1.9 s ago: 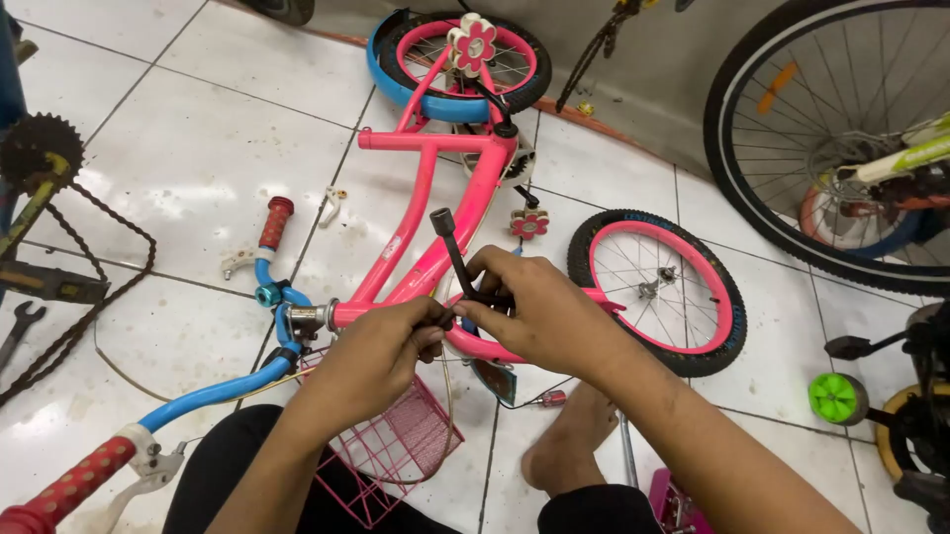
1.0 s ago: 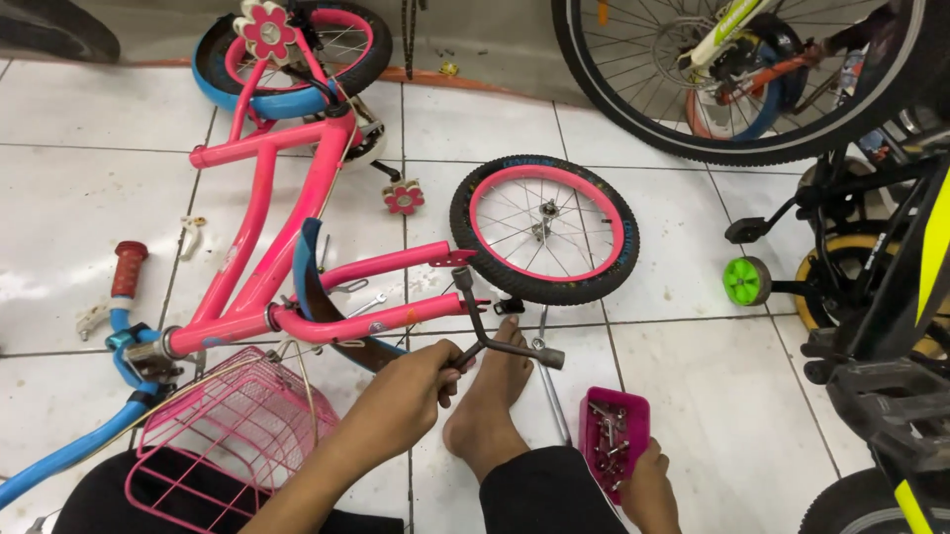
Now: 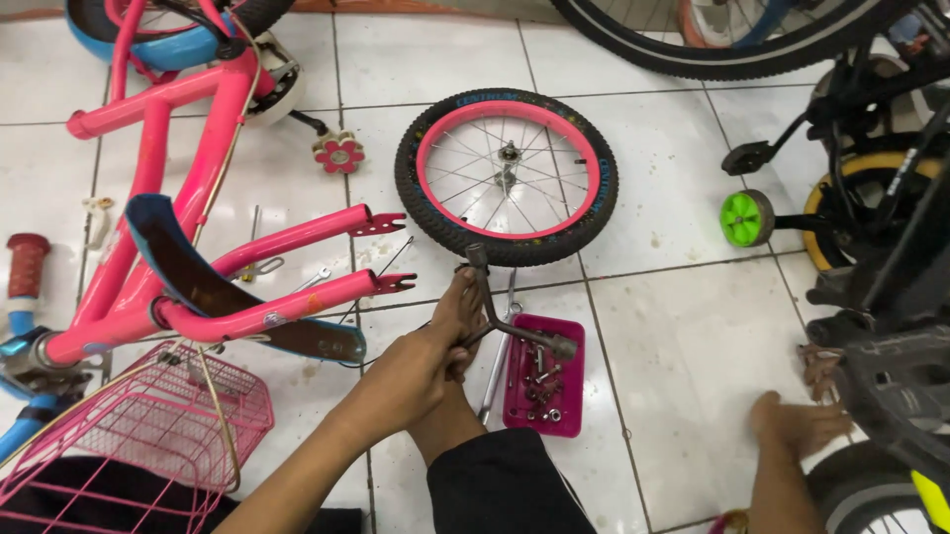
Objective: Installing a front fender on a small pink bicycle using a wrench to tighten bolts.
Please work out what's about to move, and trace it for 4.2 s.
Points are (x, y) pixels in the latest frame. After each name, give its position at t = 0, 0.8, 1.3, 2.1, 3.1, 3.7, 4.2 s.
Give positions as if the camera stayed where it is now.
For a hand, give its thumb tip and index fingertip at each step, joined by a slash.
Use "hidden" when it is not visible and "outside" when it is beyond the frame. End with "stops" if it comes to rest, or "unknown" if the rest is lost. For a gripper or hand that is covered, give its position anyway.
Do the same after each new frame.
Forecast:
black Y-shaped socket wrench: (493, 323) (482, 310) (466, 324) (345, 337) (410, 291) (357, 287) (357, 287)
silver combination wrench: hidden (763, 368) (727, 359) (414, 361) (447, 365) (319, 348) (90, 351)
left hand: (446, 360)/(461, 352) (429, 358)/(458, 268) (423, 363)/(439, 274) (309, 386)/(330, 377) (405, 323)/(411, 323) (258, 399)/(299, 389) (7, 308)/(29, 323)
right hand: (773, 396)/(852, 410) (764, 379)/(773, 376) (719, 372)/(730, 376) (388, 383)/(384, 366) (453, 371)/(443, 381) (309, 344)/(312, 352) (93, 361)/(98, 330)

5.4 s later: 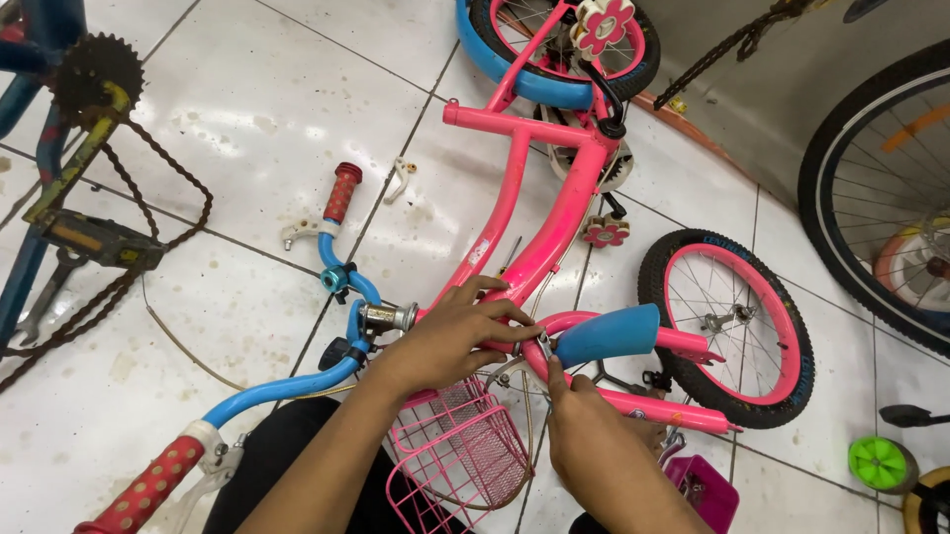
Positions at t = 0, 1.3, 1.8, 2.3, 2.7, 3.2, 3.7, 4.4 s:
silver combination wrench: (558, 378) (544, 382) (527, 374) (528, 354) (504, 399) (545, 363) (519, 365) (514, 392)
left hand: (508, 357)/(541, 334) (503, 367)/(519, 330) (487, 358)/(509, 335) (489, 353)/(513, 328) (490, 354)/(514, 329) (490, 359)/(514, 330) (526, 330)/(527, 326) (544, 357)/(541, 332)
right hand: (568, 432)/(562, 359) (517, 434)/(524, 369) (477, 408)/(470, 422) (449, 433)/(453, 406) (483, 401)/(483, 383) (552, 389)/(533, 383) (510, 404)/(492, 406) (500, 399)/(497, 390)

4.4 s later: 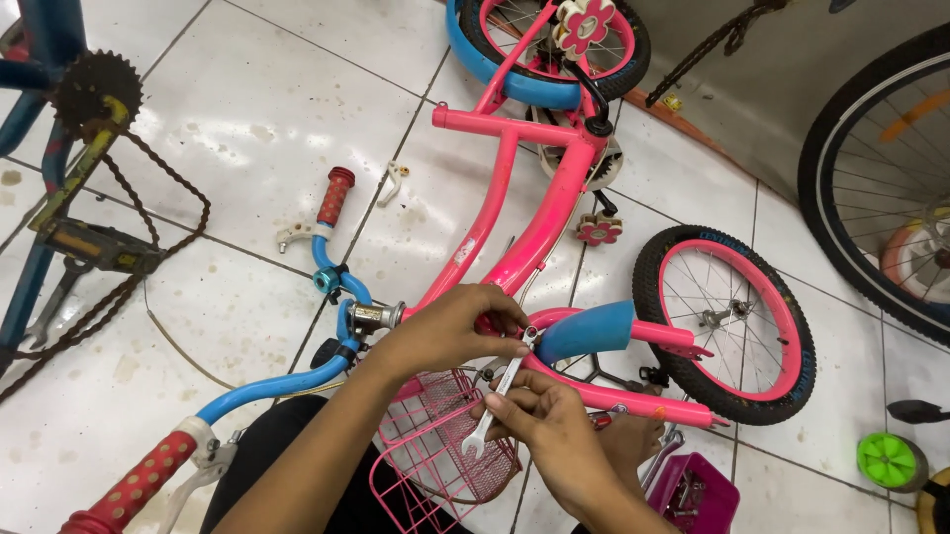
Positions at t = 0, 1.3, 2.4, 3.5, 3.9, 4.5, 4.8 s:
silver combination wrench: (502, 390) (509, 388) (567, 376) (533, 392) (501, 388) (506, 391) (563, 378)
left hand: (529, 355)/(528, 330) (510, 362)/(528, 344) (505, 362)/(530, 335) (527, 329)/(544, 321) (522, 343)/(537, 331) stops
right hand: (487, 397)/(486, 388) (504, 375)/(490, 379) (580, 393)/(579, 405) (524, 398)/(511, 404) (490, 391)/(510, 369) (499, 382)/(499, 399) (576, 388)/(575, 408)

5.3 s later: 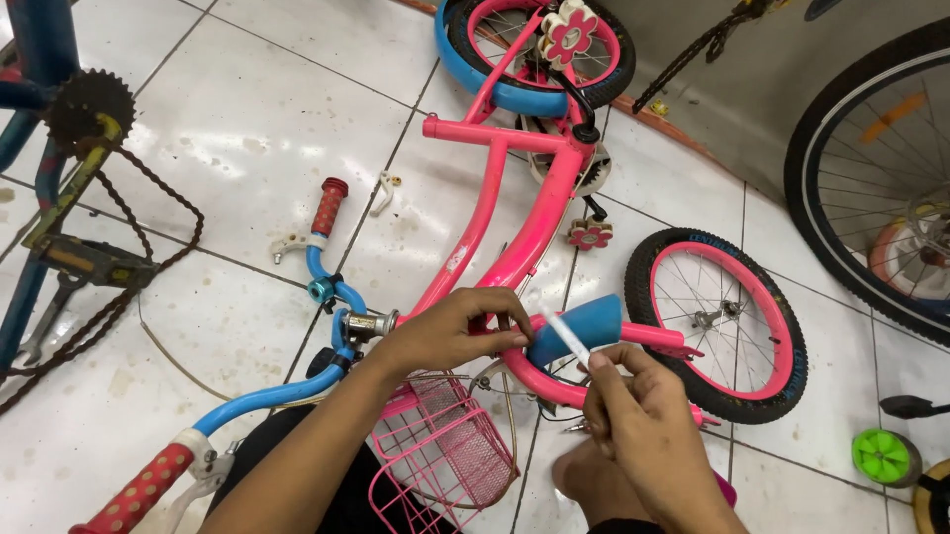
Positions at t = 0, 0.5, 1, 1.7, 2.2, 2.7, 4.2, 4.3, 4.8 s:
silver combination wrench: (586, 357) (521, 391) (503, 393) (561, 382) (584, 347) (523, 395) (523, 395) (543, 394) (559, 377)
right hand: (593, 357)/(587, 382) (517, 399)/(499, 404) (501, 396)/(491, 395) (583, 403)/(570, 386) (593, 382)/(582, 387) (514, 425)/(497, 403) (519, 411)/(506, 390) (547, 408)/(536, 398) (583, 394)/(559, 408)

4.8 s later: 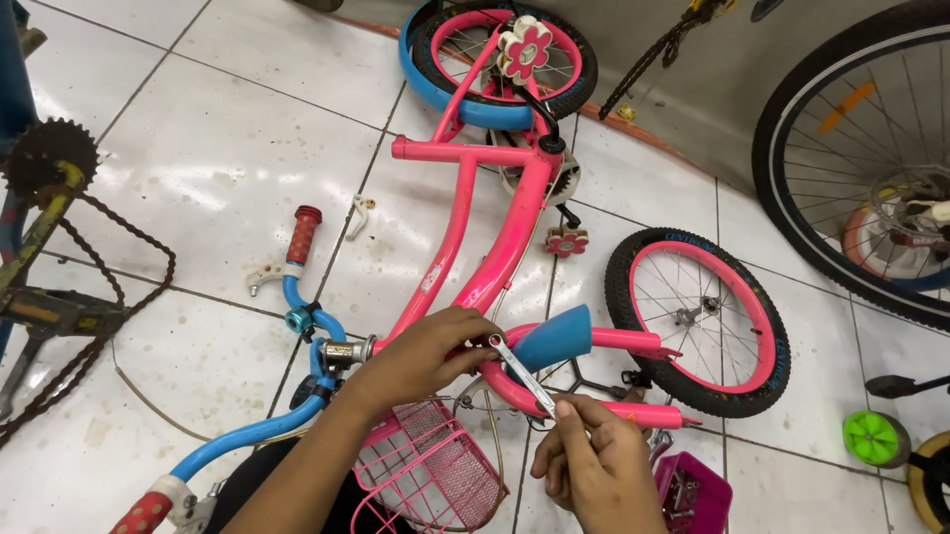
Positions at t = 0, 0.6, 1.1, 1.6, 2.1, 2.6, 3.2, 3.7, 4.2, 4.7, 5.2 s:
silver combination wrench: (536, 389) (506, 416) (491, 416) (488, 412) (469, 407) (520, 398) (503, 423) (509, 417) (494, 417) (491, 409) (506, 408)
left hand: (495, 354)/(499, 351) (492, 357)/(504, 315) (493, 369)/(503, 349) (490, 366)/(501, 360) (490, 361)/(497, 361) (488, 366)/(500, 358) stops
right hand: (560, 404)/(538, 419) (505, 440)/(493, 439) (488, 431)/(475, 413) (488, 423)/(476, 409) (456, 409)/(444, 390) (522, 401)/(503, 407) (499, 426)/(482, 424) (507, 420)/(490, 414) (492, 413)/(471, 408) (481, 415)/(463, 422) (498, 407)/(484, 420)

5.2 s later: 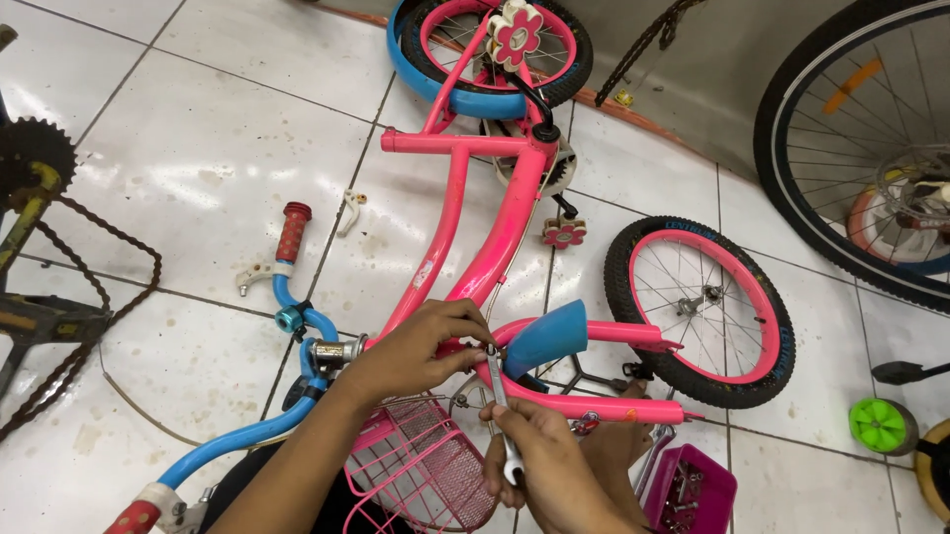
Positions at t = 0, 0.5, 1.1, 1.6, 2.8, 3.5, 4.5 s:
silver combination wrench: (502, 406) (538, 392) (481, 417) (484, 415) (460, 408) (529, 385) (484, 412)
right hand: (494, 406)/(479, 420) (548, 383)/(545, 384) (474, 427)/(484, 395) (473, 432)/(480, 421) (451, 422)/(442, 406) (543, 383)/(527, 403) (471, 420)/(465, 421)

